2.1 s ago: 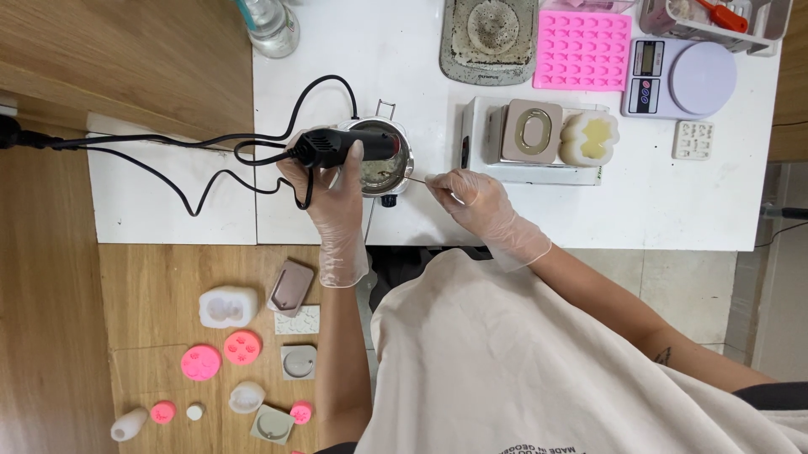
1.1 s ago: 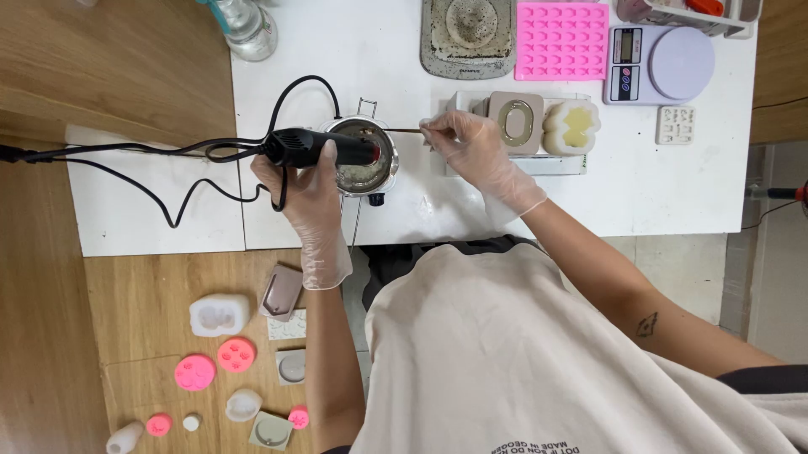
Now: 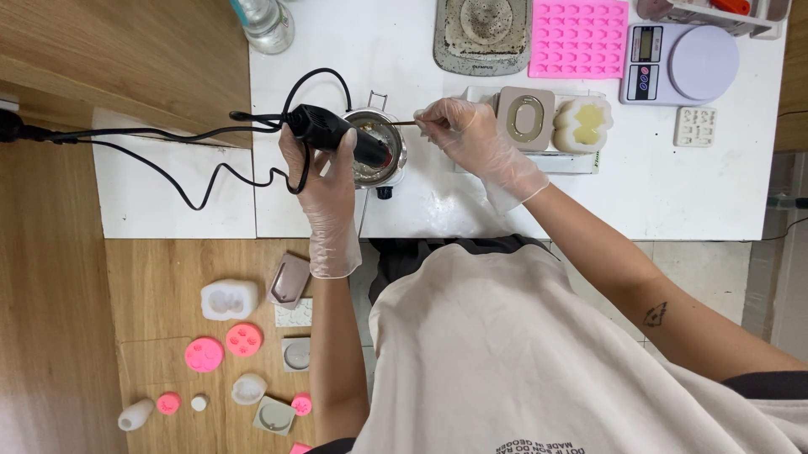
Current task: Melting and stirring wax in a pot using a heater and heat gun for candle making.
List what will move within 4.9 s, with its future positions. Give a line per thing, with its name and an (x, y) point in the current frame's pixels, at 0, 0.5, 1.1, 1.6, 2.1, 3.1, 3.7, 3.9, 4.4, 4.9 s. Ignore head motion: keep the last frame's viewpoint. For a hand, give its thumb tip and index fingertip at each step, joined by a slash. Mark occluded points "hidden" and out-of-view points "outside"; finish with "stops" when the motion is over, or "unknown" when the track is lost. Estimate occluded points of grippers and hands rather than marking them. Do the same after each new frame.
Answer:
black heat gun: (338, 136) (340, 130) (353, 117) (363, 113) (371, 108) (373, 98) (375, 93) (372, 95) (368, 102) (363, 102)
left hand: (354, 133)/(297, 114) (359, 131)/(299, 107) (370, 126)/(322, 75) (383, 127)/(346, 67) (390, 122)/(361, 58) (387, 116)/(366, 50) (388, 113)/(375, 43) (386, 115)/(368, 44) (385, 115)/(360, 49) (382, 117)/(354, 51)
right hand: (423, 125)/(421, 121) (423, 124)/(423, 121) (424, 127)/(431, 126) (425, 131)/(430, 130) (427, 131)/(433, 130) stops

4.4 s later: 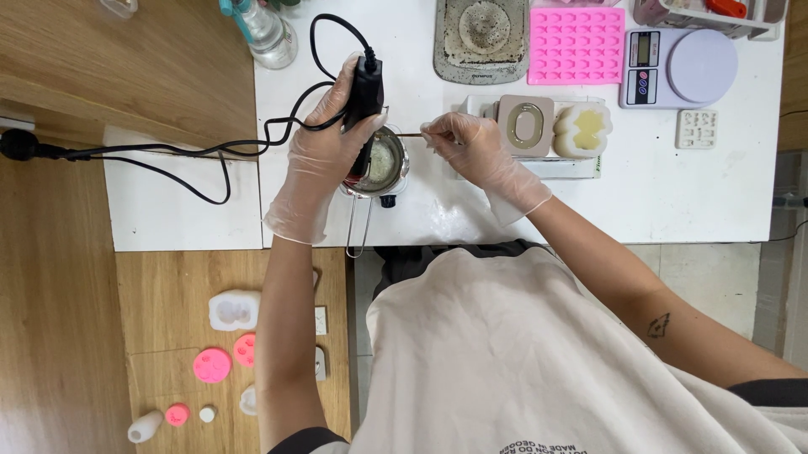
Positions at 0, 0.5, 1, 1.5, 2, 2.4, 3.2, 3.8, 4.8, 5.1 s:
black heat gun: (362, 111) (357, 112) (356, 113) (355, 114) (355, 112) (355, 114) (353, 113) (351, 114) (297, 157) (289, 161)
thin metal stirring spoon: (409, 135) (409, 134) (408, 135) (407, 135) (407, 135) (408, 135) (406, 135) (406, 137) (404, 134) (391, 128)
left hand: (379, 124)/(353, 60) (376, 125)/(347, 62) (375, 127)/(343, 63) (375, 125)/(341, 64) (374, 121)/(339, 59) (374, 121)/(339, 60) (373, 121)/(337, 60) (371, 122)/(332, 61) (318, 152)/(234, 143) (313, 152)/(234, 153)
right hand: (427, 137)/(430, 134) (427, 137)/(431, 135) (427, 137)/(433, 136) (428, 139)/(432, 136) (427, 138)/(432, 136) (428, 136)/(434, 135) (426, 139)/(431, 136) (426, 140)/(431, 138) (406, 130)/(403, 124) (396, 127)/(391, 124)

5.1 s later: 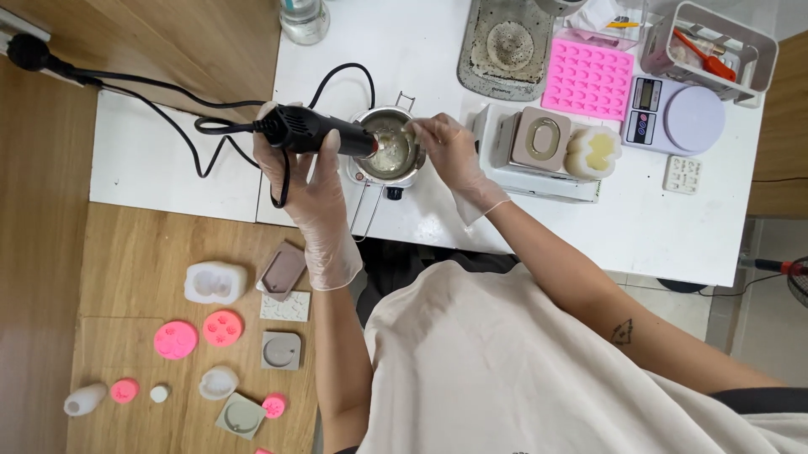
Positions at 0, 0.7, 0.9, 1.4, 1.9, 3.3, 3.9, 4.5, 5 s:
black heat gun: (318, 134) (318, 146) (318, 147) (316, 149) (317, 148) (338, 146) stops
thin metal stirring spoon: (408, 129) (406, 143) (399, 150) (401, 147) (400, 147) (412, 119) stops
left hand: (341, 130)/(267, 113) (344, 139)/(275, 127) (343, 143)/(274, 132) (341, 143)/(275, 135) (344, 140)/(281, 134) (365, 153)/(316, 132) stops
right hand: (412, 128)/(409, 124) (419, 124)/(416, 128) (412, 130)/(410, 131) (415, 130)/(413, 133) (413, 126)/(410, 129) (434, 114)/(426, 110) stops

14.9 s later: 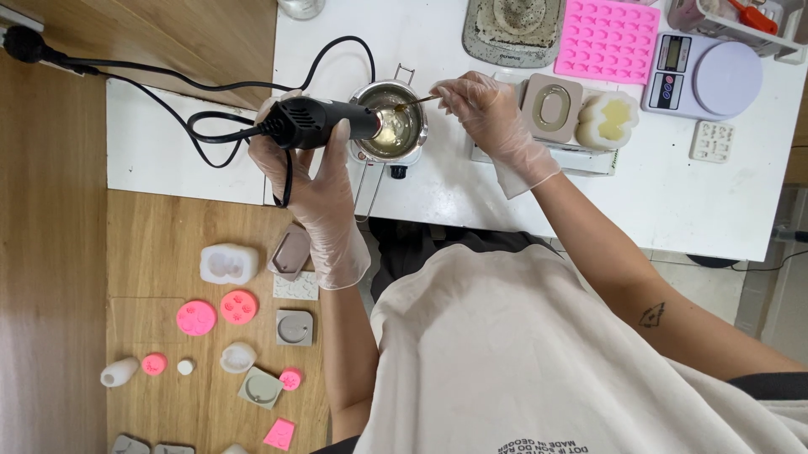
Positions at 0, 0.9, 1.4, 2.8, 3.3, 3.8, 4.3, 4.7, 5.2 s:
black heat gun: (321, 122) (306, 142) (313, 134) (332, 120) (325, 113) (327, 76) (328, 97) (325, 96) (321, 97)
left hand: (347, 129)/(283, 107) (338, 146)/(268, 136) (343, 138)/(277, 122) (358, 128)/(295, 104) (337, 100)/(272, 81) (361, 55)/(288, 42) (345, 52)/(293, 52) (283, 58)/(281, 49) (295, 59)/(300, 55)
right hand: (443, 94)/(436, 90) (426, 89)/(420, 87) (431, 90)/(424, 86) (436, 94)/(431, 92) (439, 90)/(435, 93) (439, 90)/(432, 91) (439, 91)/(431, 92) (436, 103)/(427, 96) (436, 105)/(427, 101)

